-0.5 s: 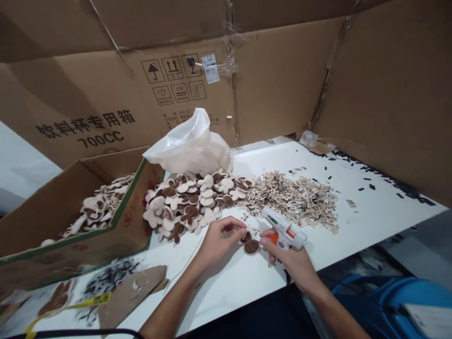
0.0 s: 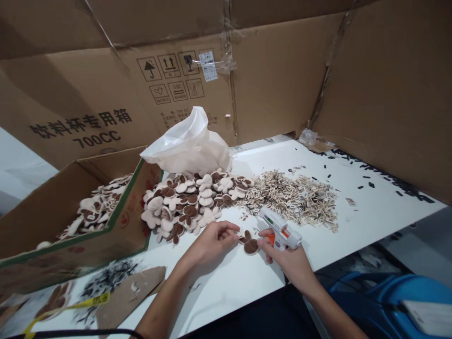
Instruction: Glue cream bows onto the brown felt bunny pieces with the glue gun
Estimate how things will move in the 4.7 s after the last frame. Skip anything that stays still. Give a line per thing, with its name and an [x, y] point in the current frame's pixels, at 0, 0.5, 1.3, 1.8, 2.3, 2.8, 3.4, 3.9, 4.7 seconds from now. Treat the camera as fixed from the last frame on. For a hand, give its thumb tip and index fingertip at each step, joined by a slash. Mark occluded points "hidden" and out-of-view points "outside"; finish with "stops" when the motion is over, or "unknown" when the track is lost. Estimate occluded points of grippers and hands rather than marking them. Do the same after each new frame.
white glue gun with orange trigger: [280, 231] [277, 232] [276, 231] [281, 230] [288, 228] [289, 228] [288, 228] [287, 227] [283, 230]
brown felt bunny piece: [250, 244] [250, 244] [249, 243] [255, 236] [257, 232] [258, 232] [256, 232] [256, 233] [255, 239]
cream string bow: [240, 237] [241, 240] [244, 241] [254, 246] [256, 244] [257, 238] [256, 237] [253, 235] [255, 238]
left hand: [243, 236]/[242, 233] [243, 243]/[243, 242] [246, 242]/[243, 241] [253, 248]/[252, 247] [251, 242]/[257, 243] [252, 239]/[253, 240] [252, 237]/[251, 237] [247, 233]/[246, 229] [258, 240]/[252, 247]

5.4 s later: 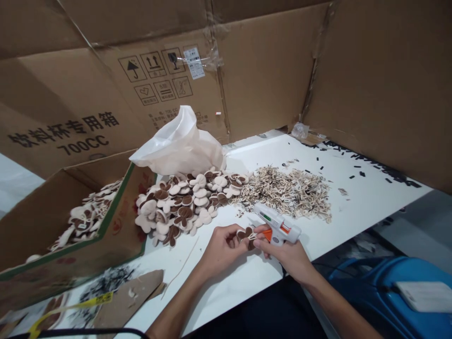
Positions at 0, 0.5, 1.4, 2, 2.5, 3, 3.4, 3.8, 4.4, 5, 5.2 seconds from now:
white glue gun with orange trigger: [277, 225] [278, 225] [278, 225] [279, 224] [279, 224] [279, 225] [278, 225] [282, 223] [276, 229] [269, 233] [269, 233]
brown felt bunny piece: [247, 237] [248, 238] [247, 238] [248, 238] [248, 238] [247, 238] [247, 239] [248, 234] [229, 214] stops
cream string bow: [250, 236] [251, 236] [250, 237] [249, 235] [250, 235] [250, 236] [249, 236] [248, 234] [228, 213] stops
left hand: [251, 240]/[248, 246] [250, 240]/[249, 246] [251, 239]/[247, 243] [248, 238]/[247, 244] [250, 236]/[249, 242] [250, 238]/[247, 243] [250, 238]/[248, 243] [254, 242]/[253, 239] [234, 218]/[230, 222] stops
right hand: [256, 240]/[256, 232] [256, 239]/[257, 231] [255, 239]/[257, 230] [256, 238]/[257, 230] [256, 237]/[258, 230] [255, 238]/[257, 231] [255, 239]/[257, 232] [258, 234]/[261, 228] [262, 231]/[259, 242] [257, 238]/[260, 258] [257, 238]/[261, 258]

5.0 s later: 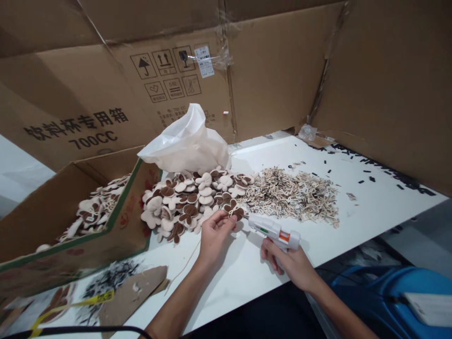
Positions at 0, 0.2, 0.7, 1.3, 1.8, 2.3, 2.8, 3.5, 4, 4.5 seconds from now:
white glue gun with orange trigger: [275, 234] [275, 234] [276, 234] [276, 235] [277, 233] [275, 234] [274, 234] [285, 233] [294, 224] [305, 220]
brown felt bunny piece: [234, 212] [235, 212] [236, 212] [236, 212] [236, 212] [236, 211] [236, 211] [236, 213] [263, 238] [275, 230]
cream string bow: [233, 211] [234, 211] [234, 211] [235, 211] [235, 211] [234, 211] [233, 211] [234, 212] [263, 236] [278, 228]
left hand: [238, 216]/[233, 222] [239, 217]/[234, 223] [239, 217]/[234, 224] [239, 217]/[233, 224] [239, 216]/[233, 224] [239, 216]/[232, 223] [239, 216]/[232, 223] [240, 216]/[233, 219] [261, 242]/[258, 241] [254, 232]/[259, 236]
right hand: [263, 238]/[266, 259] [263, 238]/[267, 259] [264, 240]/[269, 260] [265, 241]/[269, 259] [265, 243]/[269, 258] [264, 244]/[267, 258] [262, 242]/[266, 256] [272, 236]/[264, 242] [271, 231]/[272, 235] [281, 223]/[282, 229]

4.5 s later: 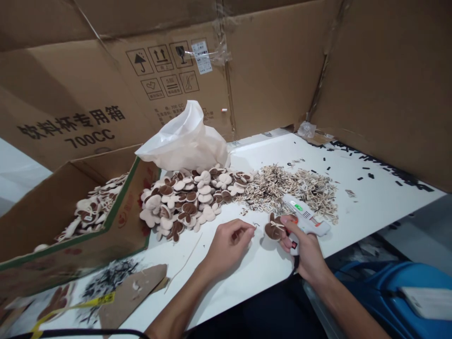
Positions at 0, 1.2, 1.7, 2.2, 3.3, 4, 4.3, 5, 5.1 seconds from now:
cream string bow: [277, 226] [278, 225] [277, 225] [276, 227] [275, 226] [268, 226] stops
left hand: [253, 230]/[258, 234] [248, 230]/[251, 235] [239, 218]/[239, 224] [126, 267]/[130, 264] [248, 231]/[249, 233] [267, 243]/[267, 241] [265, 239]/[266, 240] [264, 236]/[262, 238] [264, 237]/[262, 238]

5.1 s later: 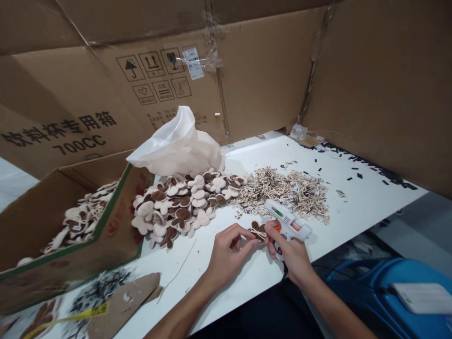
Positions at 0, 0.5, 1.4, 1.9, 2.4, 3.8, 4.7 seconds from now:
brown felt bunny piece: [258, 232] [257, 233] [253, 232] [251, 231] [251, 230] [250, 232] [249, 233]

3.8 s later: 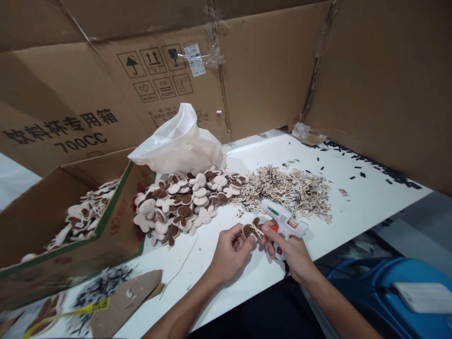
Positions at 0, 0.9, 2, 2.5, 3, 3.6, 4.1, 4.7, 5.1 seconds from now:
left hand: [256, 235]/[253, 244] [255, 235]/[250, 245] [255, 235]/[251, 246] [248, 235]/[251, 239] [239, 221]/[242, 223] [241, 223]/[240, 228] [255, 235]/[251, 244] [248, 228]/[244, 243] [249, 229]/[244, 246]

